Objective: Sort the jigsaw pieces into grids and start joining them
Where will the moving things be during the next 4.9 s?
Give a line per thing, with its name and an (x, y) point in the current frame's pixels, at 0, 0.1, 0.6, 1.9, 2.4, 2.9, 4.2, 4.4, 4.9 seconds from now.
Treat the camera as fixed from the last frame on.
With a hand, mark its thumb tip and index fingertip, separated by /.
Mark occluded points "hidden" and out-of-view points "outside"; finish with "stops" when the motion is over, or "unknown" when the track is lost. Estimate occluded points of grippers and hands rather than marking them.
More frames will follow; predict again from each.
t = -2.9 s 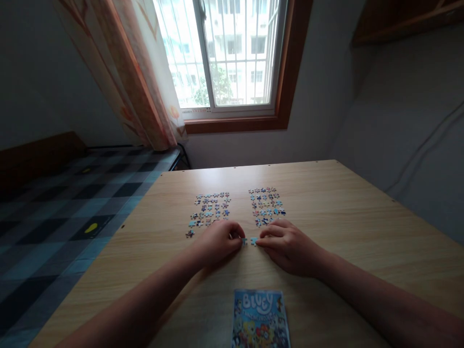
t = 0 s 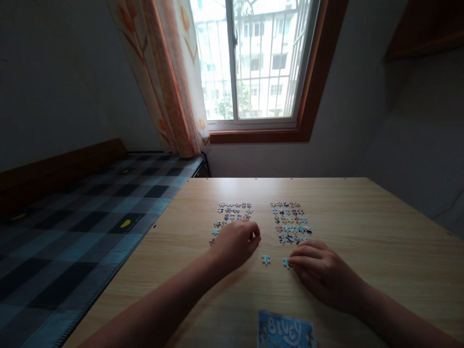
blue and white lettered jigsaw piece: hidden hidden hidden (227, 216) (230, 219) (273, 250) (279, 257) stops
left hand: (255, 238)/(257, 242) (242, 221)/(243, 224) (228, 225)/(230, 225) (226, 218)/(228, 218) (229, 216)/(229, 220) (271, 250)/(272, 254) (276, 254)/(278, 257) (278, 259)/(280, 259) (274, 261)/(273, 264)

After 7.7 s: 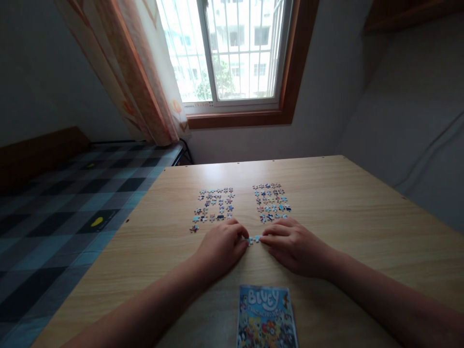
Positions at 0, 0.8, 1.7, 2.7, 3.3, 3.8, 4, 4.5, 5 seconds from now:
left hand: (244, 242)/(248, 242) (243, 248)/(248, 245) (247, 241)/(250, 238) (248, 238)/(252, 240) (244, 236)/(250, 237) (246, 238)/(252, 240) (246, 238)/(252, 240) (244, 231)/(248, 234) (233, 231)/(240, 238)
right hand: (271, 249)/(260, 244) (269, 249)/(258, 245) (268, 250)/(257, 247) (277, 237)/(267, 235) (272, 246)/(262, 243) (272, 246)/(262, 244) (272, 246)/(262, 244) (279, 239)/(268, 236) (279, 241)/(269, 240)

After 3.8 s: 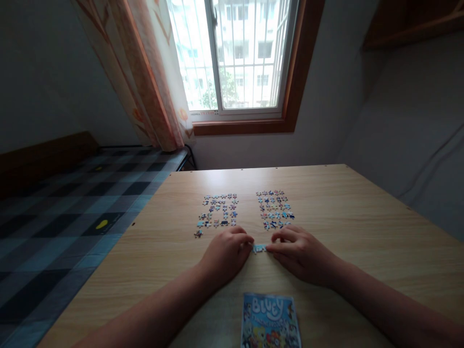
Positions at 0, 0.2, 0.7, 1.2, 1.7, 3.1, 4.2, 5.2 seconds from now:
pale blue lettered edge jigsaw piece: hidden hidden (216, 199) (216, 199) (216, 199) (214, 194) (250, 248) (248, 248)
left hand: (251, 244)/(256, 247) (250, 244)/(256, 247) (248, 237)/(252, 240) (237, 237)/(245, 244) (231, 243)/(237, 252) (214, 198)/(213, 196) (246, 251)/(247, 250) (240, 241)/(244, 245)
right hand: (276, 253)/(266, 251) (276, 253)/(266, 251) (283, 247)/(272, 243) (283, 248)/(273, 247) (285, 244)/(276, 244) (284, 240)/(276, 242) (275, 261)/(260, 251) (279, 257)/(264, 246)

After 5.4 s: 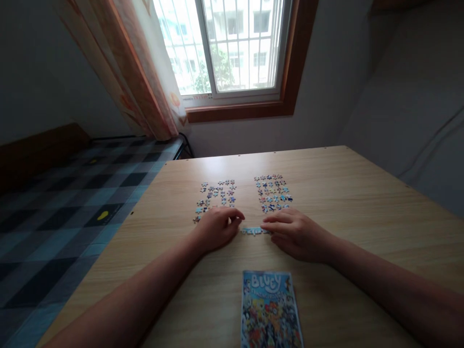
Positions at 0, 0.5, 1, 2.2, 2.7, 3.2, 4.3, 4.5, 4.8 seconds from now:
turquoise corner jigsaw piece: (199, 210) (199, 210) (199, 210) (199, 210) (199, 210) (189, 215) (177, 229) stops
left hand: (238, 222)/(243, 224) (232, 224)/(242, 223) (232, 231)/(249, 234) (241, 236)/(256, 235) (195, 200)/(198, 201) (186, 215)/(190, 217) (197, 218)/(181, 219) (197, 213)/(180, 215) (197, 208)/(181, 213)
right hand: (275, 238)/(261, 231) (276, 234)/(266, 230) (274, 236)/(262, 233) (272, 237)/(261, 233) (278, 229)/(268, 227) (282, 229)/(273, 230) stops

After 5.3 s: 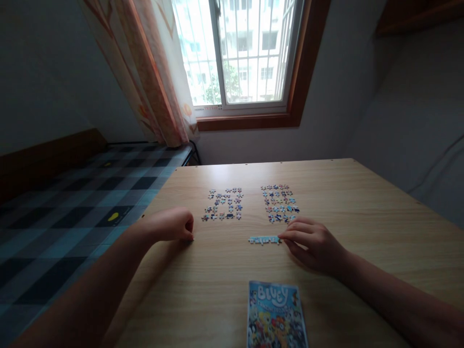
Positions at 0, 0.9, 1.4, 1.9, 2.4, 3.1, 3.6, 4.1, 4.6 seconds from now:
turquoise corner jigsaw piece: (190, 237) (221, 248) (225, 247) (243, 239) (246, 239) stops
left hand: (190, 239)/(188, 240) (211, 253)/(215, 255) (215, 251)/(218, 252) (236, 242)/(241, 241) (242, 239)/(246, 240) (248, 242)/(251, 244) (242, 230)/(248, 230) (241, 238)/(245, 240) (242, 237)/(245, 240)
right hand: (288, 240)/(280, 242) (284, 246)/(273, 242) (281, 247)/(273, 246) (276, 257)/(261, 242) (275, 259)/(259, 243) (277, 260)/(261, 243) (285, 241)/(271, 228) (287, 238)/(283, 241) (284, 237)/(279, 240)

